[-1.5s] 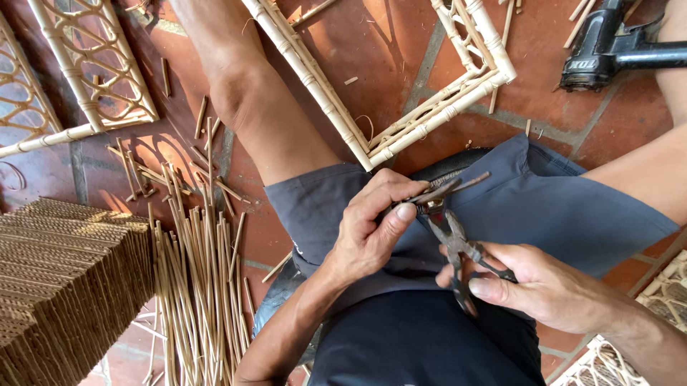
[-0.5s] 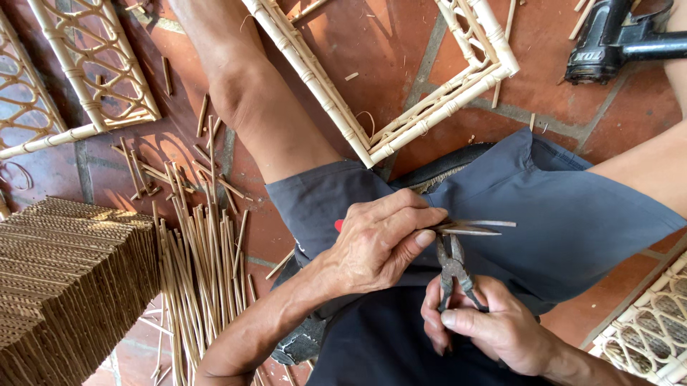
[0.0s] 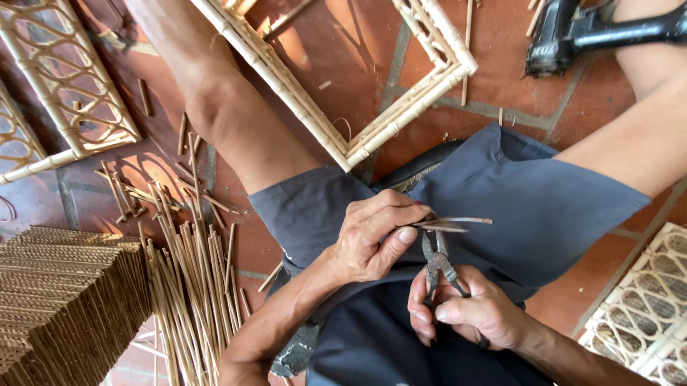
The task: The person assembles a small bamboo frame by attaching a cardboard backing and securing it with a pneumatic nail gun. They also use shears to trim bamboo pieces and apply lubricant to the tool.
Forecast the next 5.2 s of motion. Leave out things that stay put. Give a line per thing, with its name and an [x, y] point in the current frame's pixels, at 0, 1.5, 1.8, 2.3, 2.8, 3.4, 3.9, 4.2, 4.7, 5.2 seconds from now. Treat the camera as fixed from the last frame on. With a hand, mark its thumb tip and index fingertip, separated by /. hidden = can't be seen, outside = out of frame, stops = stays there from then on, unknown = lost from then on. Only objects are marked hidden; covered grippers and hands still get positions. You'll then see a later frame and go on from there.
red-handled pruning shears: [425, 224] [400, 171] [404, 172] [398, 187] [391, 188] [415, 226] [418, 249] [417, 254] [375, 192] [374, 186]
black-handled pliers: [438, 263] [473, 198] [483, 196] [439, 250] [422, 230] [426, 269] [418, 298] [420, 299] [475, 209] [458, 202]
left hand: [423, 228]/[430, 207] [386, 187]/[393, 191] [391, 194]/[398, 177] [393, 215]/[393, 174] [389, 209]/[392, 175] [409, 265]/[405, 208] [410, 294]/[415, 226] [404, 286]/[410, 231] [363, 199]/[378, 180] [359, 185]/[368, 180]
right hand: [440, 314]/[422, 298] [433, 230]/[448, 203] [443, 226]/[455, 203] [436, 278]/[413, 270] [435, 274]/[400, 243] [458, 306]/[416, 298] [444, 330]/[424, 328] [432, 330]/[417, 328] [442, 235]/[453, 201] [440, 216]/[446, 201]

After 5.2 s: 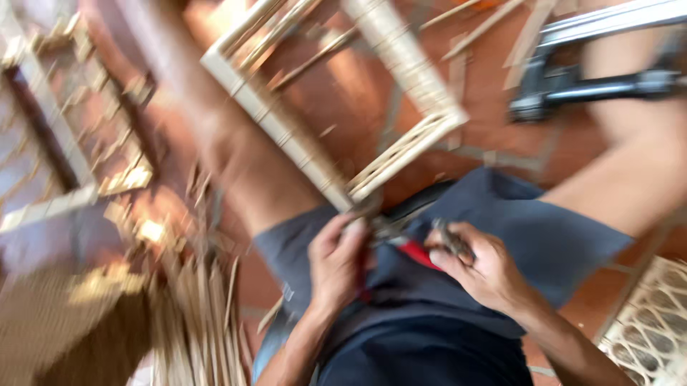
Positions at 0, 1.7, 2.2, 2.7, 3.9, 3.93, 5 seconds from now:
red-handled pruning shears: [374, 225] hidden hidden [550, 150] [468, 210] [467, 210] [460, 210]
black-handled pliers: [453, 242] [471, 114] stops
small lubricant bottle with red nozzle: hidden outside outside hidden [568, 222] [569, 224] [552, 231]
right hand: [437, 254]/[442, 240] outside outside outside [562, 222]/[608, 193] [561, 223]/[607, 194] [547, 226]/[581, 205]

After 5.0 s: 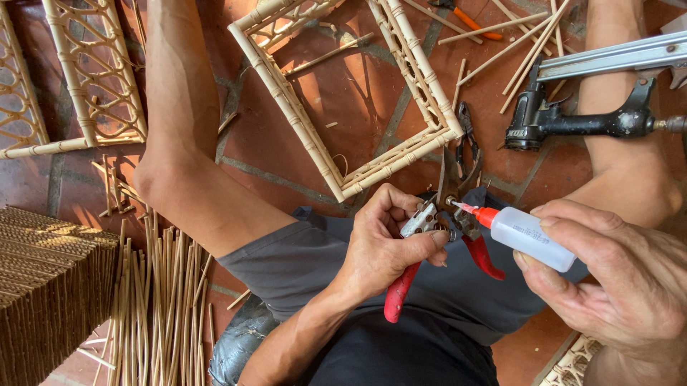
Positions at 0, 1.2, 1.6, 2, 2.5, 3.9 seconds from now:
red-handled pruning shears: [444, 212] [455, 224] [454, 222] [443, 220] [440, 221] [456, 203]
small lubricant bottle with red nozzle: [525, 236] [567, 253] [548, 244] [530, 247] [513, 250] outside
left hand: [439, 235]/[416, 214] [424, 240]/[425, 216] [435, 250]/[421, 224] [442, 262]/[413, 225] [439, 254]/[413, 225] [453, 191]/[469, 200]
right hand: [521, 234]/[553, 216] [583, 272]/[591, 235] [551, 261]/[586, 228] [521, 250]/[563, 227] [513, 255]/[543, 237] [681, 219]/outside

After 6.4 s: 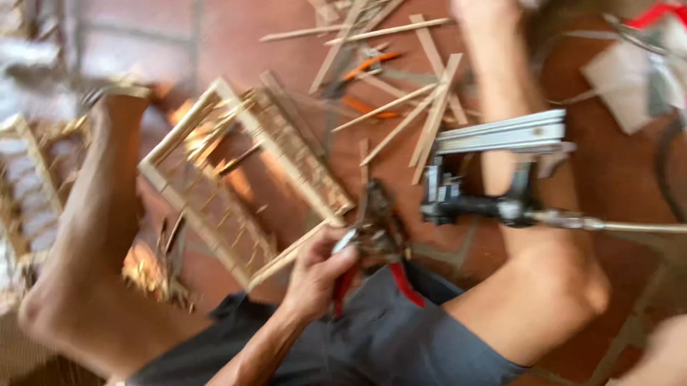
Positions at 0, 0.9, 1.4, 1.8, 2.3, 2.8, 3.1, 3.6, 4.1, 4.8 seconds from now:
red-handled pruning shears: [367, 240] [243, 302] [251, 284] [236, 282] [284, 279] [300, 309] [317, 309] [299, 323] [314, 315] [391, 143]
rectangular bamboo frame: [247, 184] [247, 184] [247, 184] [247, 184] [247, 184] [247, 184] [247, 184] [247, 184] [247, 184] [229, 192]
left hand: [349, 252]/[349, 248] [226, 317]/[240, 314] [253, 311]/[253, 287] [234, 298]/[249, 272] [240, 321]/[250, 296] [274, 323]/[280, 284] [274, 313]/[282, 286] [275, 319]/[289, 297] [269, 300]/[275, 283] [255, 263]/[237, 236]

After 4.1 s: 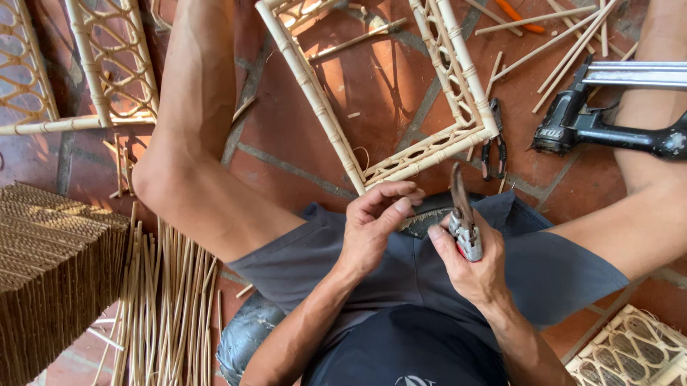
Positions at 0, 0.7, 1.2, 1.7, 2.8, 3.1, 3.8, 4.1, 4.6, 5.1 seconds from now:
red-handled pruning shears: [464, 220] [554, 55] [486, 30] hidden [499, 57] stops
rectangular bamboo frame: [377, 75] [375, 69] [364, 57] [364, 57] [364, 57] [364, 57] [372, 63] [380, 61] [368, 65] [368, 68]
brown cardboard backing sheet: hidden hidden hidden hidden [330, 178] [379, 176] [377, 63] [385, 62] [371, 65] [370, 68]
left hand: [404, 203]/[410, 186] [353, 171]/[327, 139] [165, 151]/[139, 137] outside [241, 153]/[248, 162] [324, 97]/[310, 83] [311, 101]/[310, 87] [321, 106]/[322, 88] [314, 113]/[312, 87] [315, 121]/[311, 93]
right hand: [435, 230]/[445, 221] [526, 76]/[539, 76] [466, 66]/[489, 49] unknown

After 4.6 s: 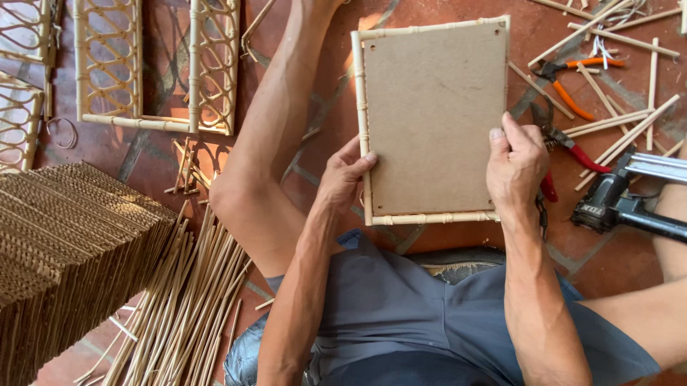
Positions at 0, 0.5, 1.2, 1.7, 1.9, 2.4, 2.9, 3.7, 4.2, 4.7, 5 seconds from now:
rectangular bamboo frame: [433, 121] [432, 123] [430, 134] [420, 132] [422, 130] [428, 129] [431, 124] [426, 119] stops
brown cardboard backing sheet: [435, 121] [433, 123] [432, 136] [423, 133] [424, 131] [429, 132] [432, 127] [421, 128] [428, 128] stops
left hand: [375, 153]/[374, 129] [374, 161]/[374, 135] [374, 167]/[370, 141] [373, 159]/[358, 133] [407, 168]/[384, 129] [447, 176]/[431, 137] [448, 174]/[430, 134] [439, 144]/[433, 111] [429, 141]/[430, 109] [412, 140]/[420, 127] [423, 140]/[425, 112]
right hand: [495, 131]/[507, 112] [494, 150]/[504, 125] [426, 136]/[435, 100] [425, 130]/[430, 108] [436, 122]/[436, 110] [485, 151]/[482, 132] [480, 149]/[479, 128] [493, 91]/[492, 102] [450, 50]/[445, 77] [378, 24]/[383, 55] [486, 26]/[461, 58]

